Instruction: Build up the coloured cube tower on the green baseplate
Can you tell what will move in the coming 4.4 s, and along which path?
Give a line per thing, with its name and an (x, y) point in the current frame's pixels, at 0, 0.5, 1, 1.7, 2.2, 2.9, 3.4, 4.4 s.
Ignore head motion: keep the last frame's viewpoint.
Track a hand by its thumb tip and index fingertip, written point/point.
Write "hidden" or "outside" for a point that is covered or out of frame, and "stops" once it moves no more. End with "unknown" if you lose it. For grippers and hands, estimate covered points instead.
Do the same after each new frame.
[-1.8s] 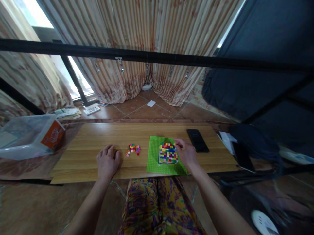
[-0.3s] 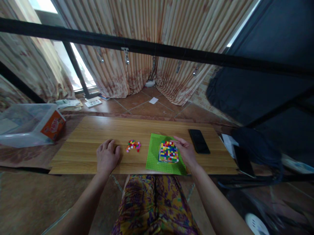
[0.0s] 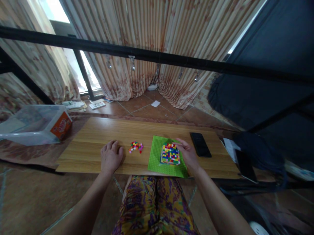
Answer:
small red cube: (140, 152) (140, 152) (140, 151) (183, 146) (177, 145) stops
right hand: (176, 144)/(176, 139) (149, 152)/(145, 152) (141, 152)/(138, 152) (183, 147)/(180, 146) (179, 146)/(174, 143) (177, 144)/(176, 141) (177, 145)/(176, 142) (172, 141)/(171, 139)

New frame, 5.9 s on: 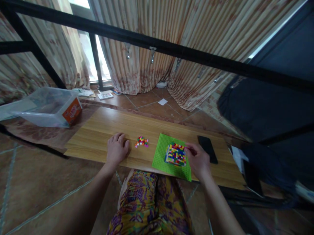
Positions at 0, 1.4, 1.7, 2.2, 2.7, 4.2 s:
right hand: (186, 148)/(183, 146) (186, 148)/(187, 144) (186, 148)/(186, 144) (186, 148)/(186, 143) (176, 143)/(175, 141) (174, 148)/(171, 147)

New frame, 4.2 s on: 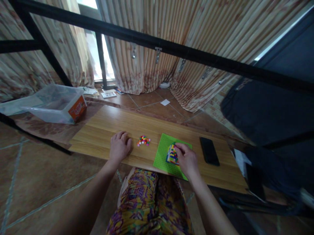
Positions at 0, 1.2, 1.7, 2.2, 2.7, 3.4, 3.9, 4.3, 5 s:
small purple cube: (148, 143) (148, 143) (148, 143) (148, 143) (148, 143) (148, 143) (147, 144) (159, 150) (176, 146)
right hand: (176, 147)/(173, 146) (178, 142)/(177, 142) (175, 141)/(173, 144) (174, 142)/(172, 144) (174, 142)/(172, 144) (156, 146)/(152, 146) (148, 146)/(145, 145) (161, 150)/(156, 150) (178, 146)/(176, 146)

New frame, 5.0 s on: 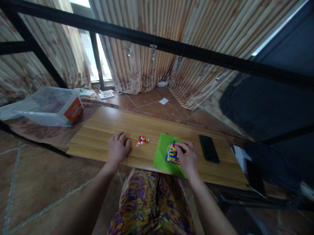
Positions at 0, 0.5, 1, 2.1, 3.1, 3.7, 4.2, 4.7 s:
small pink cube: (145, 142) (145, 142) (145, 142) (145, 142) (145, 143) (167, 149) (174, 143) (177, 143)
right hand: (177, 145)/(175, 145) (175, 144)/(175, 144) (176, 143)/(176, 142) (174, 142)/(174, 141) (147, 144)/(144, 146) (169, 149)/(165, 149) (177, 143)/(174, 144) (179, 143)/(176, 142)

